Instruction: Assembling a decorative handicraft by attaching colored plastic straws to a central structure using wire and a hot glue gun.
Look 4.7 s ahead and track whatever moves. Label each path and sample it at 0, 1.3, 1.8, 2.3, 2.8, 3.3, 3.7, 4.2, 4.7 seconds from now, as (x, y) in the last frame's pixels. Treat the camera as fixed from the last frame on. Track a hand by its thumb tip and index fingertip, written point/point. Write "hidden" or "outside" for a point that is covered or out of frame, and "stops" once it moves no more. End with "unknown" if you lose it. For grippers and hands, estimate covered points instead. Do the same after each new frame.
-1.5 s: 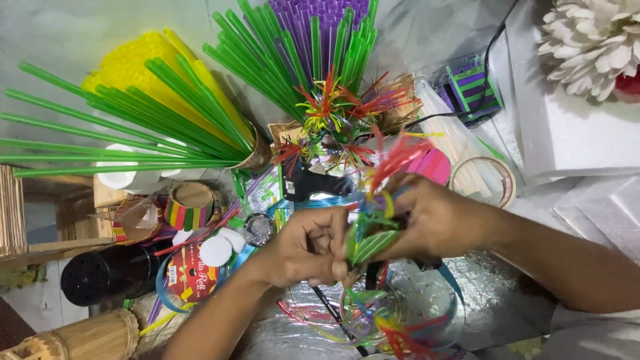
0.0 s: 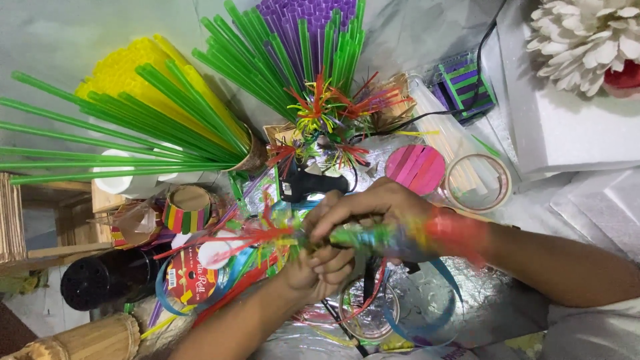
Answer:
two-headed straw flower sprig: (335, 238) (319, 186) (317, 185) (332, 191) (339, 196) (338, 198) (338, 196) (340, 198) (343, 201)
black ribbon strip: (370, 280) (371, 265) (369, 262) (367, 255) (364, 259) stops
left hand: (313, 224)/(330, 236) (296, 201)/(292, 180) (314, 213)/(316, 209) (326, 211)/(315, 196) (348, 225)/(322, 199) (339, 228)/(328, 205) (346, 230)/(316, 203) (353, 236)/(325, 205) (331, 227)/(334, 212)
right hand: (341, 243)/(318, 236) (344, 220)/(339, 216) (344, 202)/(338, 196) (344, 205)/(343, 193) (343, 209)/(344, 194) (341, 218)/(343, 199) (345, 219)/(342, 204) (340, 221)/(345, 199) (347, 220)/(351, 208)

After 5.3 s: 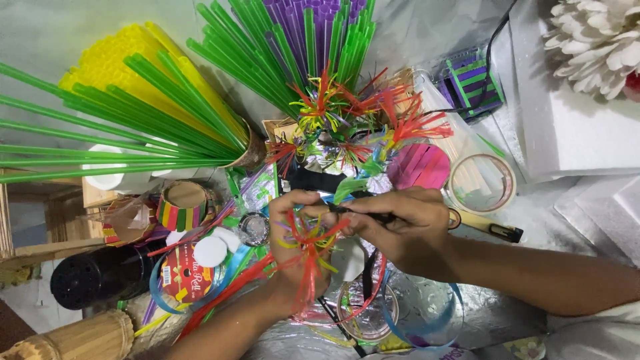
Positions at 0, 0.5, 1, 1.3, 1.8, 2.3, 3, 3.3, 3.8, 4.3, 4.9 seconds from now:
two-headed straw flower sprig: (338, 200) (341, 202) (332, 202) (334, 213) (371, 253) (346, 216) (338, 229) (368, 229) (324, 201) (356, 240) (345, 190)
black ribbon strip: (369, 268) (370, 266) (369, 266) (369, 266) (373, 236) (426, 171) (381, 226) (370, 253) (430, 194) (393, 192) (428, 166)
left hand: (327, 241)/(310, 203) (315, 249)/(326, 207) (321, 216)/(333, 218) (325, 220)/(338, 218) (354, 254)/(360, 244) (336, 225)/(343, 221) (317, 237)/(330, 233) (343, 238)/(336, 252) (298, 212)/(320, 196) (337, 241)/(345, 242) (330, 206)/(332, 195)
right hand: (348, 222)/(349, 203) (350, 218)/(355, 208) (348, 219)/(351, 206) (362, 218)/(343, 201) (364, 219)/(352, 203) (375, 243)/(405, 243) (370, 225)/(345, 201) (370, 198)/(363, 191) (373, 253)/(348, 242) (352, 213)/(343, 206) (356, 231)/(347, 226)

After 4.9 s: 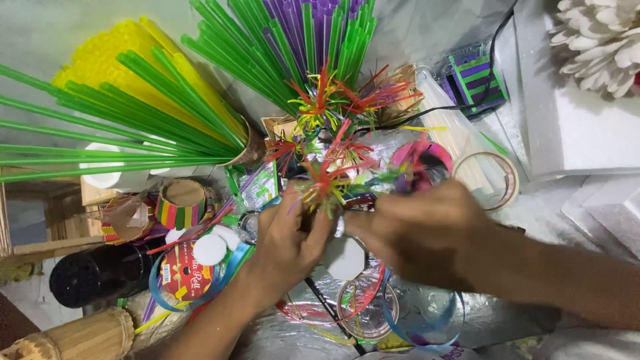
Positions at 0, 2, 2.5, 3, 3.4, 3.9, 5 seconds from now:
two-headed straw flower sprig: (345, 188) (334, 183) (322, 213) (366, 247) (343, 183) (334, 217) (363, 221)
black ribbon strip: (430, 165) (491, 196) (422, 225) (455, 176) (437, 222) (433, 223) (460, 177)
left hand: (330, 205)/(332, 194) (312, 203)/(314, 193) (304, 222)/(313, 218) (347, 242)/(350, 247) (331, 204)/(335, 201) (268, 207)/(286, 195) (335, 221)/(352, 225)
right hand: (356, 231)/(346, 225) (386, 199)/(389, 204) (353, 227)/(334, 213) (357, 205)/(347, 195) (358, 225)/(350, 216) (346, 226)/(367, 232) (360, 206)/(361, 204)

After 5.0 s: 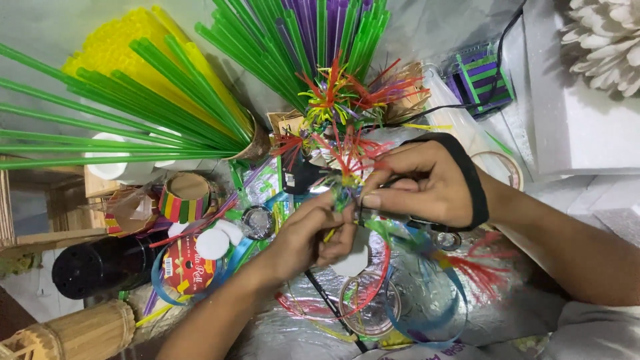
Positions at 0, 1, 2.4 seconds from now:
two-headed straw flower sprig: (368, 218) (337, 200) (361, 239)
black ribbon strip: (468, 175) (464, 243) (437, 183)
left hand: (340, 217)/(357, 221) (320, 225)/(330, 241) (327, 241)/(331, 259)
right hand: (367, 202)/(367, 201) (377, 256)/(357, 242) (362, 196)/(353, 194)

